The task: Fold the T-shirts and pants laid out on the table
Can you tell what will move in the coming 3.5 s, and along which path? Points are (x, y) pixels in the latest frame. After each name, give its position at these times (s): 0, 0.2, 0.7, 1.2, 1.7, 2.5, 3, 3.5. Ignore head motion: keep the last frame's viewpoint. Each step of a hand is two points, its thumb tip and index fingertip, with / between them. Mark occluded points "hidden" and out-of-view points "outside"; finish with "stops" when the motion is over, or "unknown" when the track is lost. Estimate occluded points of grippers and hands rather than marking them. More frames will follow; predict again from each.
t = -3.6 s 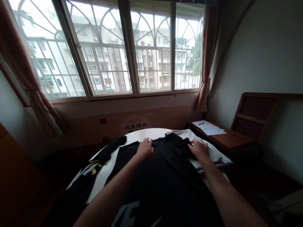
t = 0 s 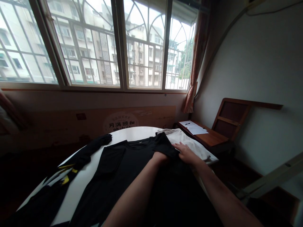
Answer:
black T-shirt with gray logo: (142, 180) (143, 179) (146, 177) (148, 173) (148, 173) (147, 179) (148, 181) (148, 195)
left hand: (171, 147)/(171, 143) (165, 150)/(165, 143) (155, 136)/(156, 134) (164, 132)/(165, 131) (164, 133)/(167, 133) (176, 144)/(170, 138) (182, 149)/(174, 143) (175, 155)/(170, 146)
right hand: (181, 155)/(172, 144) (182, 155)/(171, 145) (180, 155)/(172, 144) (180, 155)/(171, 144) (178, 155)/(171, 147) (179, 145)/(180, 137) (182, 143)/(183, 137) (185, 142)/(185, 136)

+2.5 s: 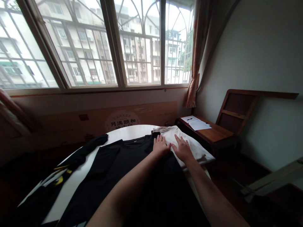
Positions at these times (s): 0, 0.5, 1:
black T-shirt with gray logo: (140, 179) (140, 181) (135, 197)
left hand: (170, 143)/(164, 137) (175, 148)/(168, 142) (164, 157)/(161, 147)

